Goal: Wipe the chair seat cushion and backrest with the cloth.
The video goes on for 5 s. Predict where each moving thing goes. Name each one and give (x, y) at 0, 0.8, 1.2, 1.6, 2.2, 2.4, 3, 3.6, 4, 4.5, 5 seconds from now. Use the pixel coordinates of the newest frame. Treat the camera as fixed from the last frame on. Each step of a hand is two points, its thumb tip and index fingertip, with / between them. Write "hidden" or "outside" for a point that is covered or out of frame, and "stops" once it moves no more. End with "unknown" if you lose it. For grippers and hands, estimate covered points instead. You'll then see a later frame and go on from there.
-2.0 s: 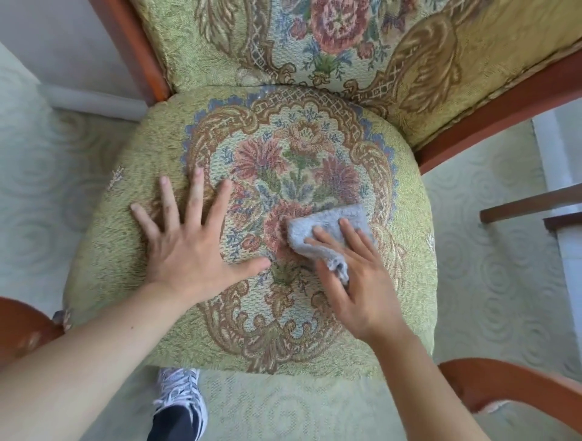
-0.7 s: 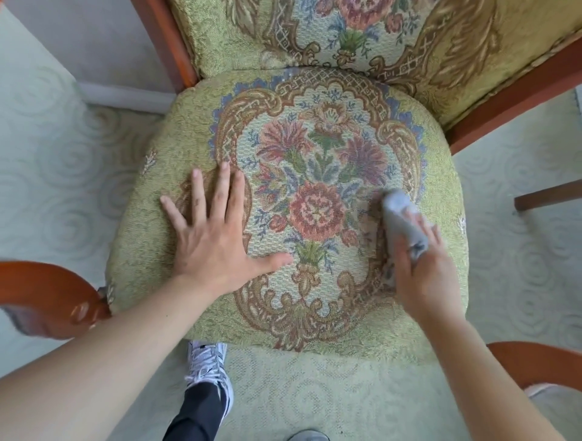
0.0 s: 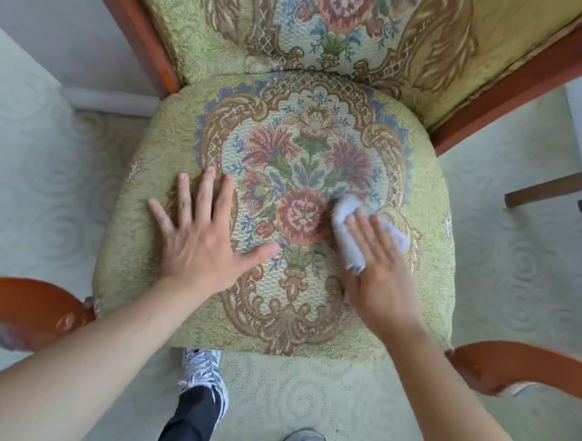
grey cleaning cloth: (364, 232) (346, 156) (323, 96) (285, 87) (273, 77) (326, 85) (348, 159) (387, 104) hidden hidden hidden
left hand: (275, 241)/(225, 172) (288, 145)/(256, 96) (287, 150)/(253, 101) (282, 154)/(251, 111) (279, 158)/(250, 113) (282, 154)/(254, 107) (284, 154)/(255, 102) (285, 68)/(271, 26) outside unknown
right hand: (351, 263)/(352, 219) (327, 178)/(333, 137) (299, 97)/(311, 79) (273, 103)/(269, 75) (264, 96)/(252, 68) (324, 112)/(310, 77) (328, 187)/(326, 148) (409, 73)/(377, 113) unknown

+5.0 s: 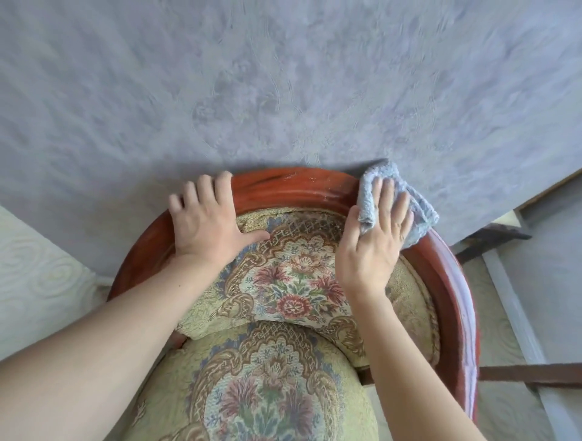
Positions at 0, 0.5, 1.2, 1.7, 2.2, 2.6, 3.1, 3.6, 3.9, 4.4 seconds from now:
grey cleaning cloth: (394, 202) (331, 184) (293, 189) (455, 247) (266, 189) (431, 240) (319, 231) (362, 243) (327, 234) (386, 260)
left hand: (269, 241)/(217, 183) (269, 239)/(220, 180) (265, 232)/(218, 180) (269, 238)/(216, 182) (238, 202)/(215, 184) (266, 238)/(216, 178) stops
right hand: (360, 207)/(382, 180) (316, 224)/(309, 174) (282, 230)/(275, 179) (433, 244)/(463, 232) (251, 226)/(252, 178) (401, 264)/(432, 229) (283, 246)/(310, 216) (344, 271)/(358, 236) (294, 245)/(319, 217) (357, 281)/(381, 248)

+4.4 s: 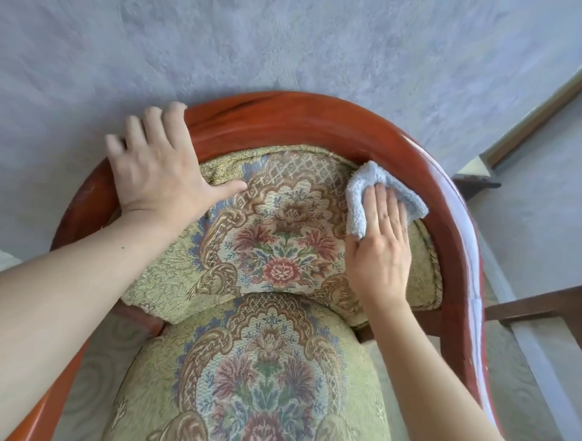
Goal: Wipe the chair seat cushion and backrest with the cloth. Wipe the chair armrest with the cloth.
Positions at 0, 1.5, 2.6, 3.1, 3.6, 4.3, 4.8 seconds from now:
grey cleaning cloth: (382, 198) (301, 177) (318, 241) (219, 362) outside outside outside
left hand: (243, 186)/(170, 113) (239, 181)/(169, 111) (243, 187)/(164, 112) outside outside outside outside
right hand: (352, 226)/(375, 187) (267, 205)/(293, 164) (323, 239)/(317, 232) unknown

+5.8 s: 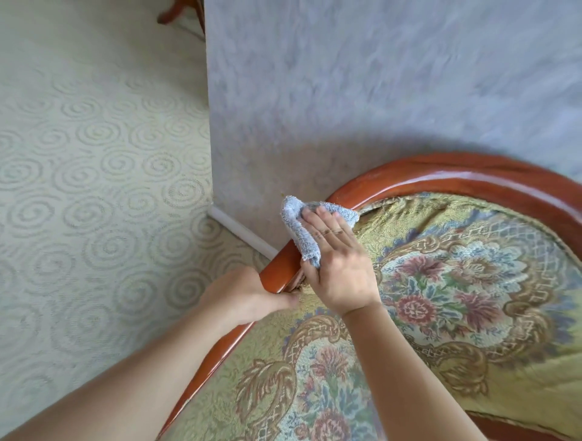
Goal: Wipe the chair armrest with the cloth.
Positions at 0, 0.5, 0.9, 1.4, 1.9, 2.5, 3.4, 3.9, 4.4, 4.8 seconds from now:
grey cleaning cloth: (314, 225) (452, 158) (376, 177) (430, 177) (428, 168) (388, 182) (433, 148) (332, 207) (305, 232) (481, 151)
left hand: (303, 298)/(262, 301) (285, 296)/(258, 304) (283, 296)/(258, 301) (286, 294)/(260, 302) (285, 292)/(260, 300) (285, 296)/(263, 299) (297, 287)/(265, 301) stops
right hand: (303, 250)/(307, 214) (428, 169)/(442, 142) (351, 200)/(352, 172) (459, 167)/(453, 167) (389, 196)/(407, 154) (373, 214)/(376, 174) (403, 156)/(417, 134) (332, 237)/(323, 201) (297, 267)/(287, 229) (452, 169)/(470, 137)

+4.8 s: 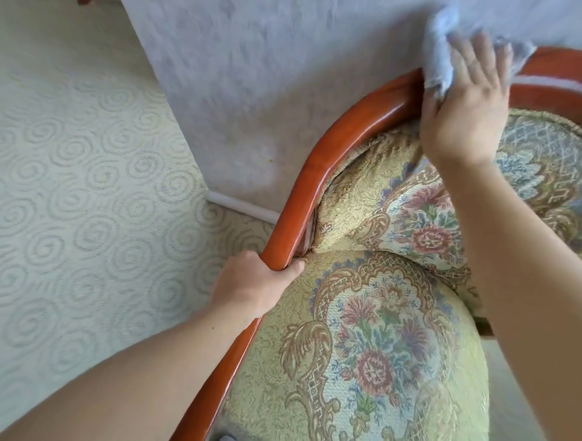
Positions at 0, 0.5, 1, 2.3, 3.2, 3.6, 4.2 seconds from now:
grey cleaning cloth: (468, 53) (293, 203) (303, 169) (292, 184) (547, 386) outside outside
left hand: (304, 256)/(274, 286) (308, 259)/(273, 288) (299, 259)/(271, 288) (298, 261)/(270, 286) (430, 345)/(409, 314) outside outside
right hand: (438, 85)/(452, 39) (304, 239)/(280, 202) (287, 203)/(284, 173) (288, 223)/(270, 183) (565, 375)/(539, 396) outside outside

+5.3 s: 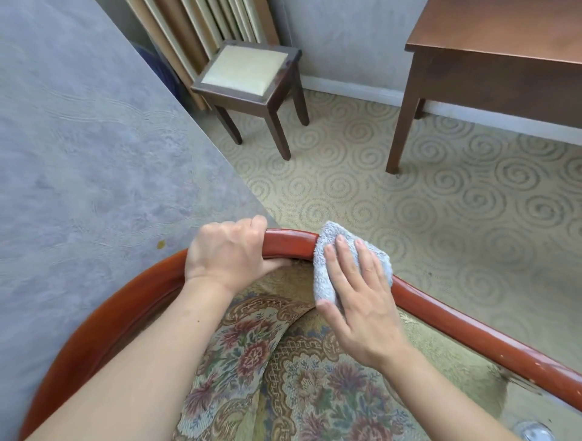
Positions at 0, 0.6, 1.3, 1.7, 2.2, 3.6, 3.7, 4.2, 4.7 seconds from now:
grey cleaning cloth: (348, 262) (317, 252) (347, 265) (342, 261) (376, 280) (493, 304) (554, 324) (549, 371) (507, 345)
left hand: (292, 263)/(252, 242) (287, 261)/(250, 243) (292, 260)/(251, 239) (289, 266)/(250, 247) (293, 263)/(253, 241) (402, 327)/(385, 264) (422, 338)/(397, 276) (430, 329)/(397, 285) (429, 327)/(397, 289)
right hand: (318, 293)/(327, 246) (311, 253)/(320, 229) (350, 260)/(357, 249) (332, 245)/(337, 245) (376, 281)/(387, 278) (514, 278)/(496, 294) outside/(553, 307) (522, 346)/(517, 327) (478, 320)/(491, 343)

